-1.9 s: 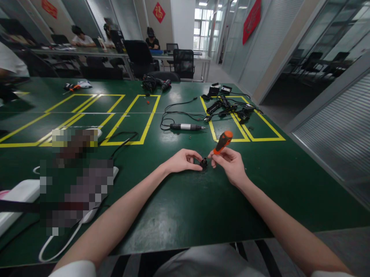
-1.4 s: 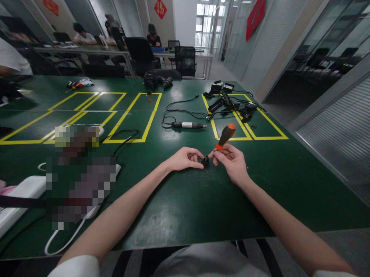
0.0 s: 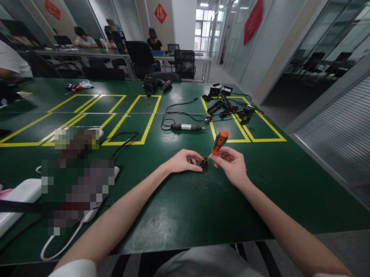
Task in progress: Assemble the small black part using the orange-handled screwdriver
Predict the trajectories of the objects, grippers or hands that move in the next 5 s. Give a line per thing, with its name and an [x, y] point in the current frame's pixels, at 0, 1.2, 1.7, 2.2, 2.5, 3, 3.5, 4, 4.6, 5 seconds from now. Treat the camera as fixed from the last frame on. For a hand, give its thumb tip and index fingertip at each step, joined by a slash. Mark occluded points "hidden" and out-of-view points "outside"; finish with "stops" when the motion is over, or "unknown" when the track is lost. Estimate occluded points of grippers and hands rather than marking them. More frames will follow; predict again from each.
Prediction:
right hand: [210, 158]/[213, 153] [211, 158]/[211, 157] [211, 157]/[213, 155] [211, 156]/[213, 155] [211, 156]/[214, 154] [212, 156]/[213, 156] [212, 157]/[216, 151] [216, 153]/[220, 144] [218, 152]/[217, 146] [220, 150]/[218, 142]

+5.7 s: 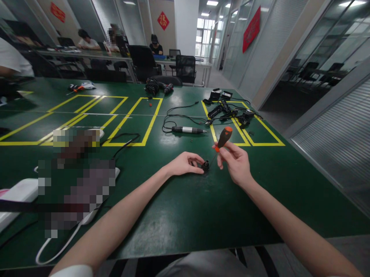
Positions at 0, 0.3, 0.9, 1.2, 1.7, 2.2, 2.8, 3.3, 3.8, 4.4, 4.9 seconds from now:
right hand: [219, 148]/[215, 145] [221, 148]/[219, 141] [215, 151]/[218, 137] [219, 149]/[224, 124] [219, 149]/[218, 126] [218, 150]/[214, 127] [219, 150]/[215, 134] [217, 150]/[220, 138] stops

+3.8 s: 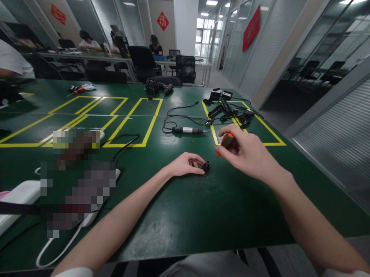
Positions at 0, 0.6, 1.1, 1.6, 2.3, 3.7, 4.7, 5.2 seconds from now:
orange-handled screwdriver: [224, 145] [225, 146] [222, 145] [242, 144] [215, 170] [231, 158] [218, 142] [213, 143]
right hand: [217, 149]/[218, 140] [217, 151]/[218, 138] [216, 145]/[219, 139] [233, 146]/[234, 145] [211, 171]/[208, 170] [219, 157]/[217, 155] [205, 140]/[209, 135] [202, 152]/[206, 150]

